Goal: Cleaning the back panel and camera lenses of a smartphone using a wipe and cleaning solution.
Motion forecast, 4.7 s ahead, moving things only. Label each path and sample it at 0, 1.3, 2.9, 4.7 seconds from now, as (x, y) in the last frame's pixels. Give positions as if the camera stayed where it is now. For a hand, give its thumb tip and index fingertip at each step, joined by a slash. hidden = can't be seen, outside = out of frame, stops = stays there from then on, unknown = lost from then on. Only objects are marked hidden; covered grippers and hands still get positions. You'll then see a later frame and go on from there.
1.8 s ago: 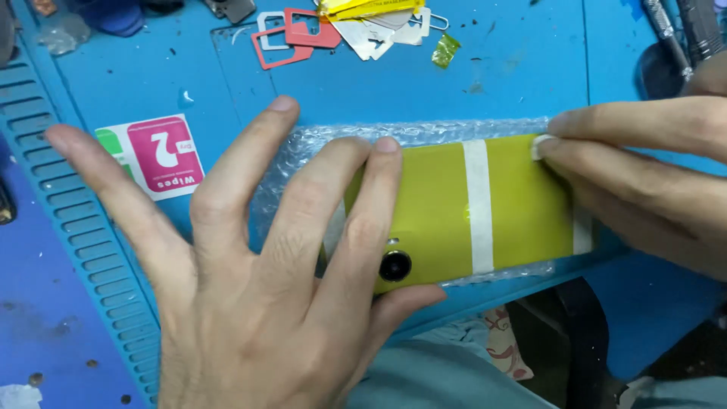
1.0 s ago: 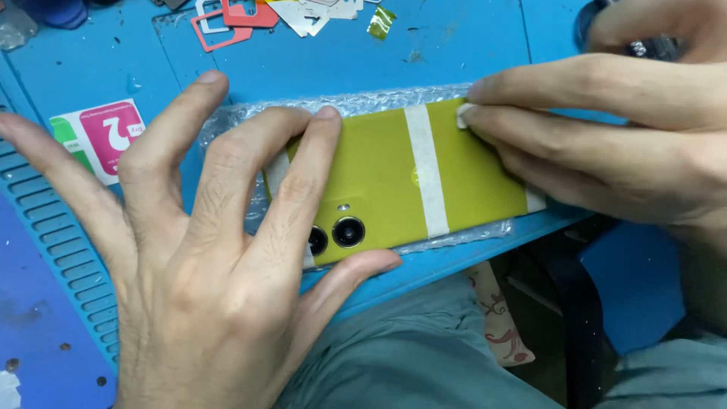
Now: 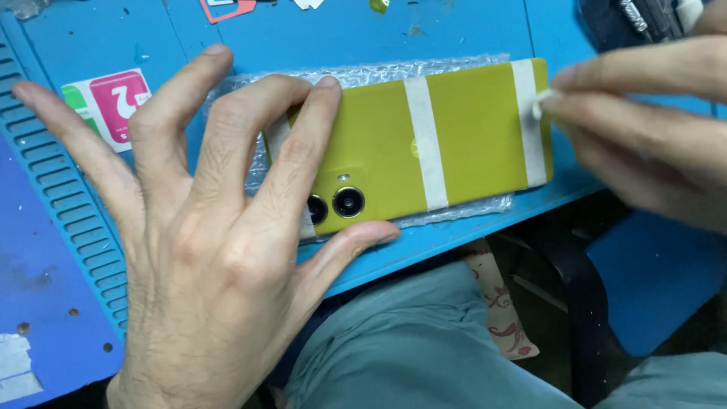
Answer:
small folded white wipe: (542, 103) (443, 200) (441, 201) (413, 188)
left hand: (380, 236)/(320, 94) (371, 244)/(304, 107) (290, 208)/(190, 75) unknown
right hand: (596, 137)/(540, 138) (524, 205)/(473, 215) (506, 217)/(443, 218) (462, 202)/(409, 225)

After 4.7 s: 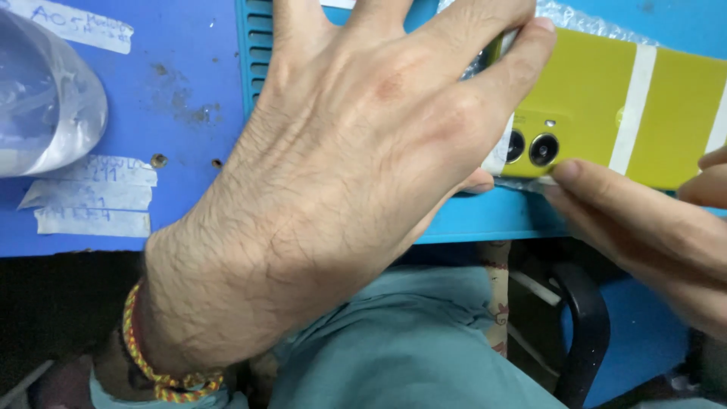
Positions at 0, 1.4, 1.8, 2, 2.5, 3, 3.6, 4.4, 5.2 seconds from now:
small folded white wipe: (546, 181) (578, 165) (501, 161) (545, 152) (561, 135) (551, 146) (561, 142) (555, 137) (540, 92)
right hand: (591, 209)/(534, 214) (653, 203)/(611, 168) (626, 189)/(572, 174) (643, 158)/(572, 148) (602, 174)/(568, 149) (650, 148)/(574, 145) (641, 172)/(577, 162) (686, 142)/(602, 121) (620, 132)/(578, 98)

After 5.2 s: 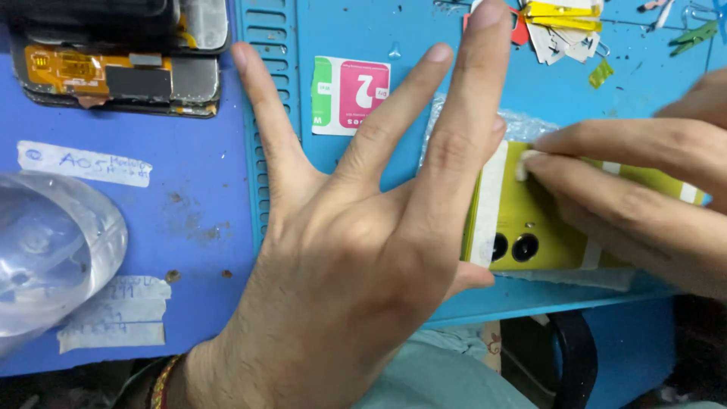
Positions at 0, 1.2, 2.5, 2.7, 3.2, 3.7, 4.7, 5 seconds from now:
small folded white wipe: (525, 164) (525, 171) (557, 169) (568, 186) (503, 163) (560, 178) (531, 146) (537, 161)
left hand: (480, 235)/(463, 89) (482, 234)/(466, 91) (494, 245)/(493, 107) (490, 250)/(488, 114) (491, 254)/(491, 120) (492, 254)/(492, 118) (496, 282)/(514, 133) (513, 288)/(530, 170)
right hand: (598, 202)/(560, 176) (596, 203)/(566, 185) (588, 197)/(563, 170) (610, 206)/(581, 188) (618, 222)/(590, 186) (589, 208)/(556, 183) (615, 196)/(595, 167) (637, 196)/(620, 168)

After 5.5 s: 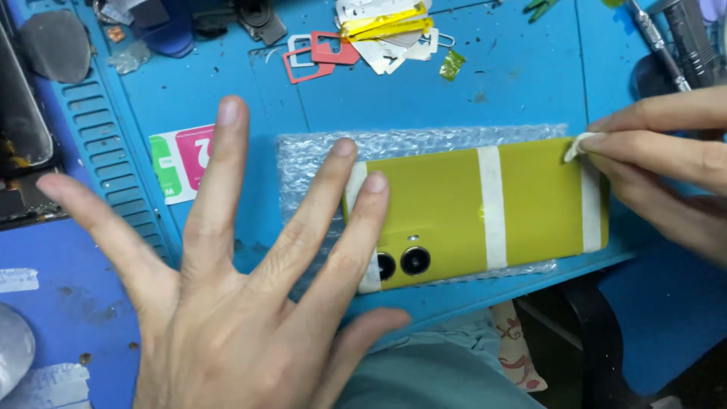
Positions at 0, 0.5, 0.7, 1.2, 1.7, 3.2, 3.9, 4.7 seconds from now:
small folded white wipe: (577, 147) (477, 150) (566, 143) (487, 153) (555, 155) (578, 184) (575, 140) (583, 170)
left hand: (418, 295)/(395, 179) (514, 266)/(464, 135) (511, 270)/(474, 138) (510, 275)/(468, 139) (515, 277)/(467, 154) (520, 290)/(468, 150) (584, 281)/(568, 138) (583, 278)/(571, 141)
right hand: (609, 168)/(591, 143) (569, 167)/(540, 153) (603, 164)/(580, 148) (598, 168)/(576, 153) (588, 189)/(563, 159) (620, 206)/(594, 183) (597, 151)/(592, 148) (595, 201)/(590, 186)

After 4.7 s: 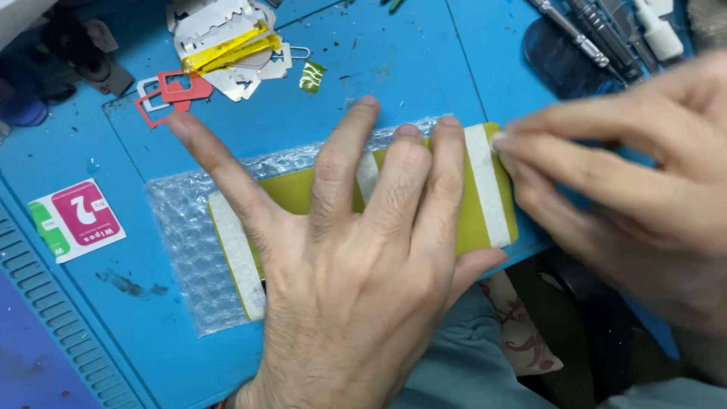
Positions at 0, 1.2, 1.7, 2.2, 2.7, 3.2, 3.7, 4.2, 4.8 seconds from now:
small folded white wipe: (498, 141) (502, 155) (507, 181) (504, 163) (510, 162) (512, 160) (512, 163) (551, 196) (525, 188)
left hand: (510, 248)/(454, 119) (512, 260)/(446, 123) (507, 262)/(447, 128) (496, 261)/(444, 123) (508, 250)/(439, 144) (510, 247)/(435, 136) (503, 266)/(444, 153) (508, 275)/(441, 129) (511, 290)/(447, 142)
right hand: (518, 169)/(504, 156) (520, 173)/(514, 165) (524, 209)/(514, 195) (533, 198)/(514, 180) (534, 189)/(518, 167) (533, 190)/(520, 164) (546, 195)/(520, 173) (590, 235)/(564, 194) (546, 193)/(540, 194)

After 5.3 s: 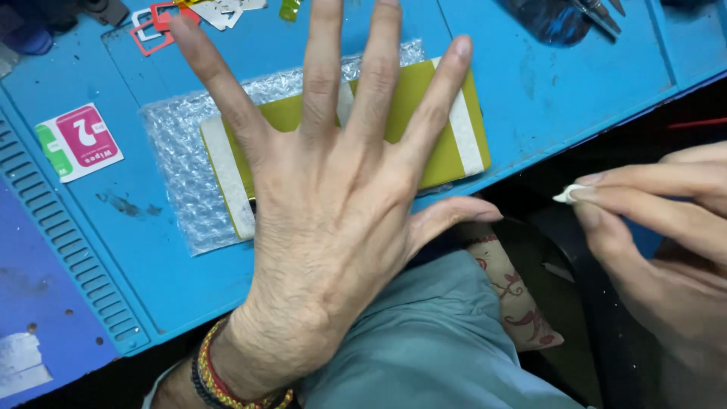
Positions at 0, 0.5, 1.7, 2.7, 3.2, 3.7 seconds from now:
small folded white wipe: (570, 194) (611, 150) (497, 169) (377, 160) (364, 149) (344, 120)
left hand: (516, 208)/(471, 33) (435, 318)/(440, 311) (295, 192)/(281, 184) (298, 233)/(207, 129) stops
right hand: (583, 213)/(590, 197) (629, 167)/(627, 152) (506, 163)/(506, 174) (402, 162)/(377, 169) (415, 156)/(367, 162) (379, 112)/(350, 126)

